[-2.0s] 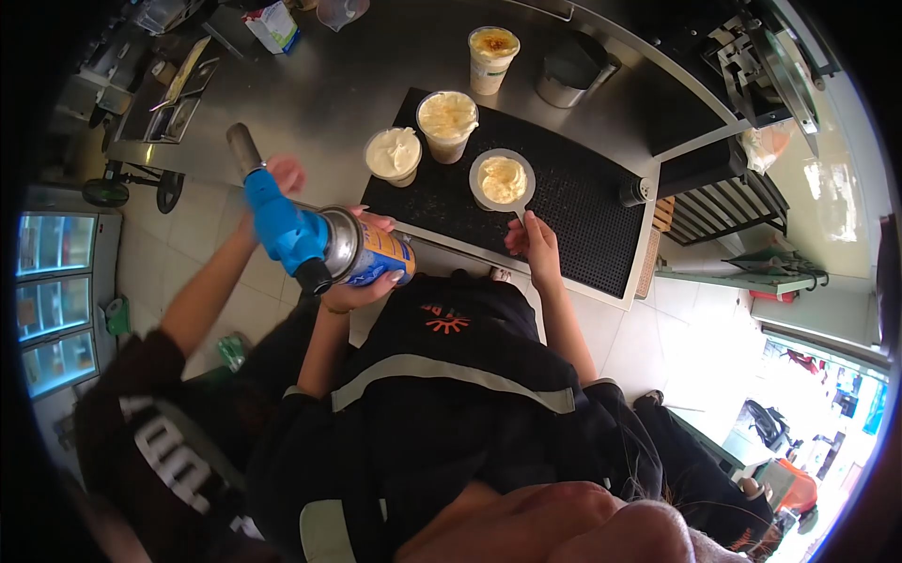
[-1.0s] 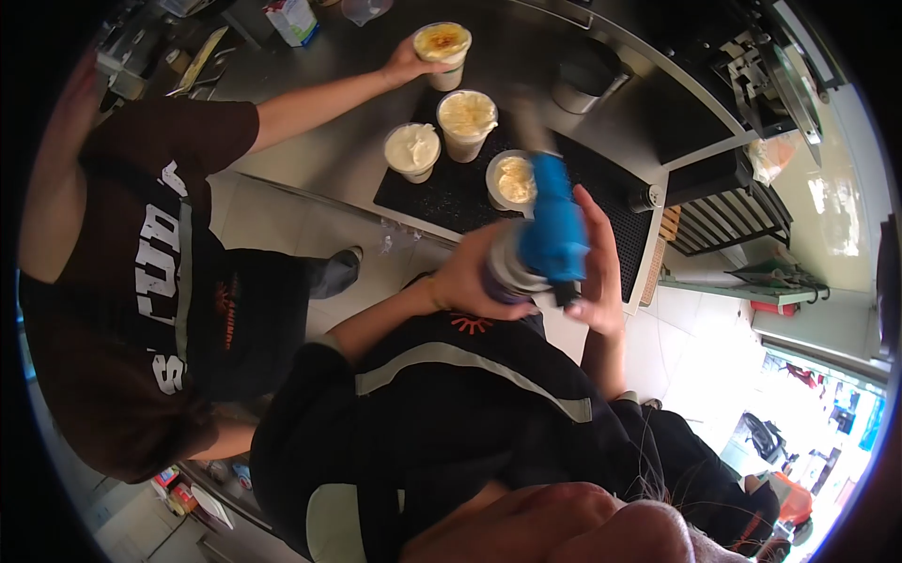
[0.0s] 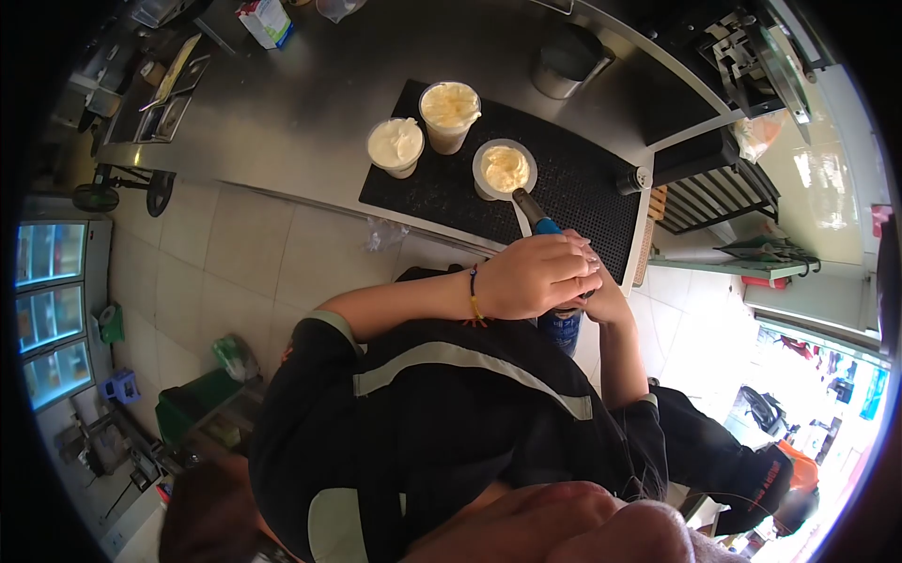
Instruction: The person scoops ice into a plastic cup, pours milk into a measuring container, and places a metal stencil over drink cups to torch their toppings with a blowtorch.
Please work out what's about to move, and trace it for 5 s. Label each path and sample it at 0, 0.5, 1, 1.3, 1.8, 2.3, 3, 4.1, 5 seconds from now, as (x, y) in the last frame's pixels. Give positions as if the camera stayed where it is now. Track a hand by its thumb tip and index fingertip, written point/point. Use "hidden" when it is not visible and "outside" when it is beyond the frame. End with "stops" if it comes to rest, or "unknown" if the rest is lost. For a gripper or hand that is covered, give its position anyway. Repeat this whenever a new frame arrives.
blue blowtorch on gas canister: (555, 279) (564, 272) (564, 268) (566, 269) (568, 269) (564, 262) (561, 257) (578, 263) (602, 283)
left hand: (577, 299)/(603, 280) (576, 275)/(595, 260) (573, 265)/(592, 251) (565, 281)/(586, 269) (571, 285)/(594, 272) (498, 210)/(473, 169) (493, 194)/(485, 180) (552, 277)/(566, 239) (611, 294)/(631, 297)
right hand: (548, 300)/(555, 240) (553, 278)/(555, 232) (553, 264)/(555, 229) (545, 273)/(547, 241) (549, 270)/(556, 226) (546, 274)/(552, 234) (544, 271)/(548, 228) (555, 254)/(584, 227) (579, 276)/(605, 252)

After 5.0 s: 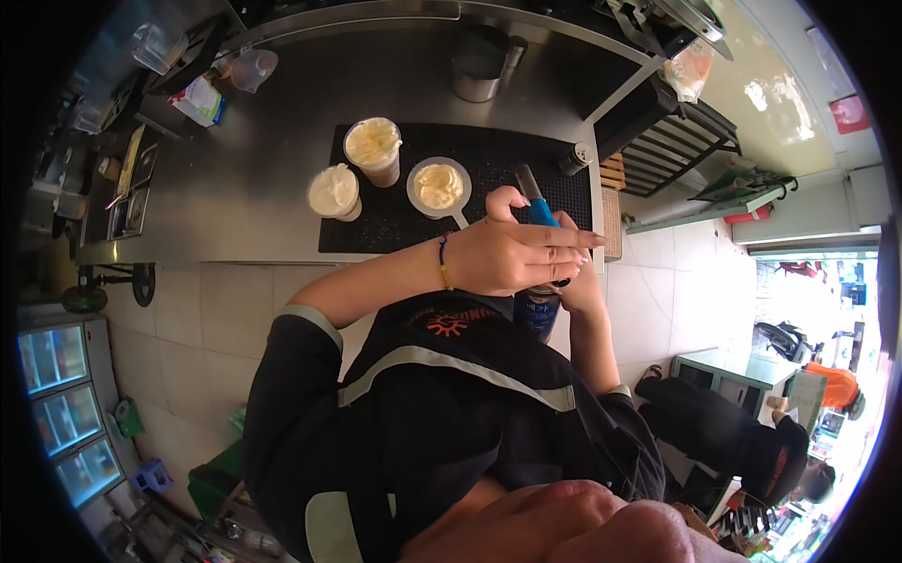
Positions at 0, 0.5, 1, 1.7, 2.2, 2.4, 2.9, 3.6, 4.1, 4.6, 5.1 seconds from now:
blue blowtorch on gas canister: (543, 265) (529, 261) (506, 257) (507, 256) (515, 258) (530, 243) (527, 246) (537, 259) (549, 257) (519, 265) (505, 256)
left hand: (550, 273)/(572, 270) (424, 250)/(397, 223) (440, 211)/(426, 196) (437, 210)/(430, 204) (438, 212)/(429, 202) (441, 216)/(423, 195) (530, 259)/(534, 224) (553, 268)/(538, 257) (460, 268)/(451, 249) (440, 215)/(418, 195) (435, 214)/(425, 201)
right hand: (523, 265)/(542, 235) (512, 278)/(515, 236) (492, 274)/(486, 232) (497, 274)/(486, 235) (499, 270)/(494, 229) (504, 247)/(518, 213) (512, 224)/(537, 204) (526, 254)/(538, 212) (528, 263)/(542, 226) (501, 277)/(503, 237) (489, 273)/(484, 232)

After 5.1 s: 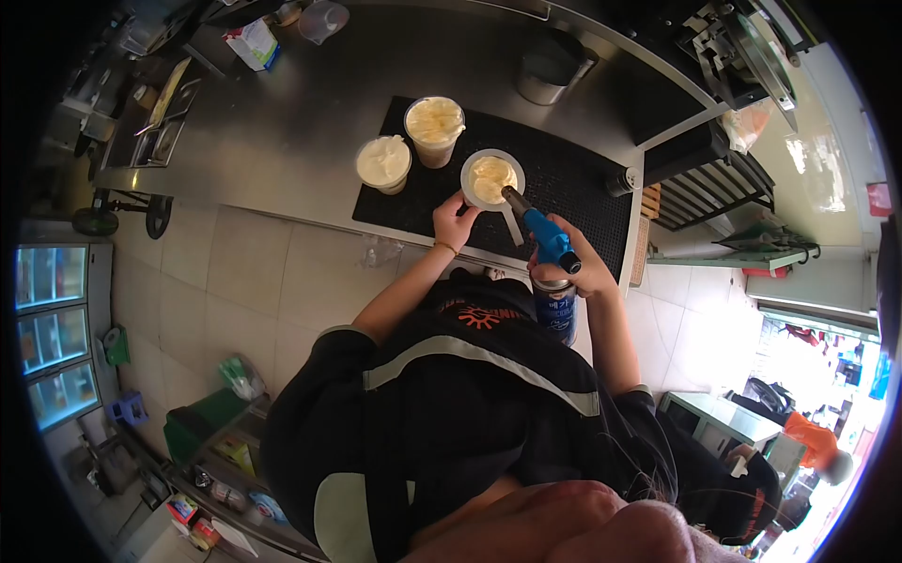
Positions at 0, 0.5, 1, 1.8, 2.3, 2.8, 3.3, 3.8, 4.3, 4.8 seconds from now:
blue blowtorch on gas canister: (552, 263) (585, 264) (588, 269) (568, 272) (559, 273) (553, 266) (557, 264) (556, 265) (591, 266) (598, 283)
left hand: (481, 205)/(473, 190) (495, 232)/(496, 234) (515, 232)/(517, 235) (551, 285)/(570, 258) (490, 209)/(468, 183) (482, 203)/(474, 189) (482, 205)/(471, 186) (484, 208)/(468, 183) (602, 279)/(623, 243) (619, 278)/(616, 259)
right hand: (536, 277)/(535, 236) (566, 274)/(570, 230) (570, 277)/(578, 238) (550, 279)/(560, 228) (541, 288)/(548, 247) (537, 284)/(534, 239) (540, 282)/(537, 235) (542, 282)/(537, 236) (581, 240)/(606, 225) (588, 259)/(607, 240)

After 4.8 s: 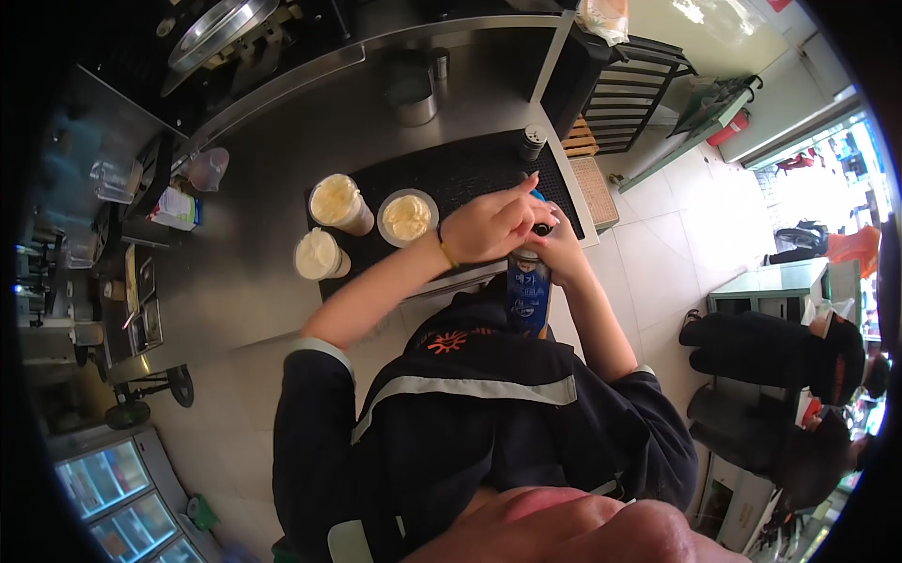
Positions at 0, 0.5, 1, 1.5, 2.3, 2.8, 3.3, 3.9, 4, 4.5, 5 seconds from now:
blue blowtorch on gas canister: (530, 253) (549, 250) (494, 269) (486, 265) (488, 262) (511, 250) (512, 250) (523, 252) stops
left hand: (540, 239)/(519, 226) (450, 296)/(441, 286) (425, 239)/(398, 229) (417, 239)/(404, 235) (420, 240)/(401, 234) (448, 294)/(439, 269) (519, 254)/(532, 238) (535, 257)/(546, 243) (535, 256)/(547, 243) (524, 257)/(540, 238) (525, 258)/(541, 238)
right hand: (513, 237)/(525, 208) (526, 257)/(532, 221) (481, 285)/(471, 250) (475, 285)/(456, 250) (474, 283)/(458, 243) (486, 252)/(495, 217) (497, 246)/(505, 218) (508, 248)/(518, 218) (508, 251)/(518, 218) (514, 260)/(521, 220) (521, 259)/(523, 222)

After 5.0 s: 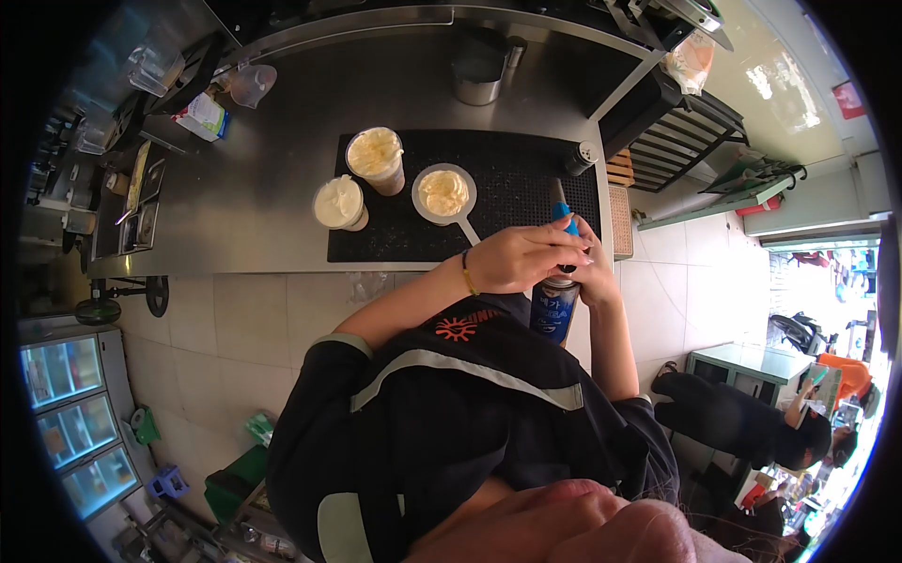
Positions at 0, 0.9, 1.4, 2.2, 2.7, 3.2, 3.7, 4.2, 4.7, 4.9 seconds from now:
blue blowtorch on gas canister: (558, 267) (567, 280) (567, 274) (569, 272) (560, 270) (555, 267) (524, 274) (517, 264) (516, 255) (511, 258)
left hand: (558, 273)/(582, 259) (579, 281)/(578, 279) (578, 280)/(588, 278) (582, 285)/(578, 280) (575, 278)/(567, 276) (478, 277)/(471, 273) (453, 218)/(428, 198) (448, 215)/(437, 209) stops
right hand: (551, 271)/(562, 236) (557, 282)/(564, 239) (557, 267)/(572, 226) (556, 279)/(572, 224) (552, 276)/(575, 217) (540, 285)/(545, 238) (513, 293)/(514, 248) (506, 286)/(501, 241) (501, 279)/(493, 232) (497, 276)/(488, 226)

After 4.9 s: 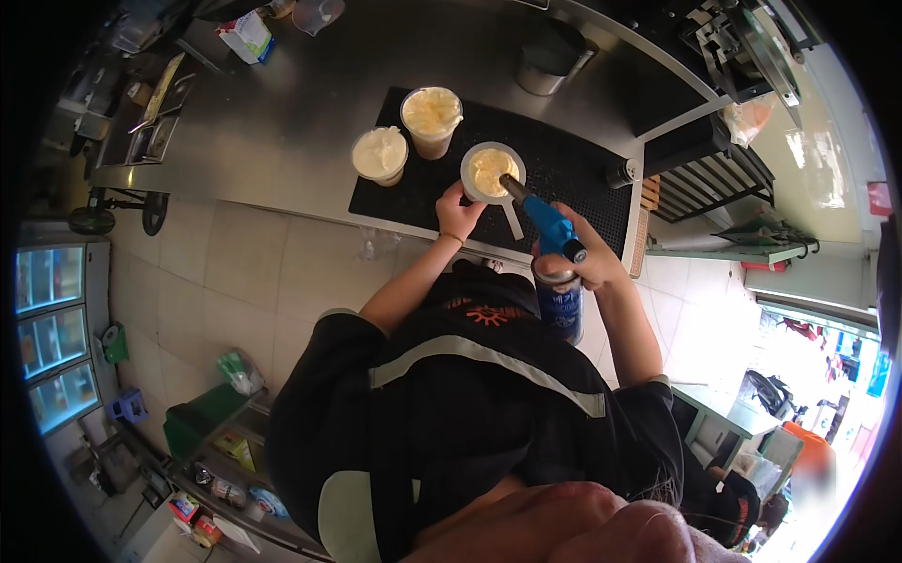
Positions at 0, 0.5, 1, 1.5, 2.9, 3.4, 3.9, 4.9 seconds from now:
left hand: (487, 195)/(477, 183) (486, 195)/(476, 181) (487, 196)/(475, 180) (486, 195)/(475, 180) (487, 198)/(474, 179) (486, 199)/(473, 180) (488, 200)/(473, 179) (486, 217)/(460, 178)
right hand: (542, 269)/(538, 217) (550, 272)/(543, 219) (546, 262)/(539, 215) (549, 271)/(541, 220) (548, 264)/(545, 218) (553, 272)/(553, 227) (542, 266)/(541, 223) (553, 278)/(554, 232)

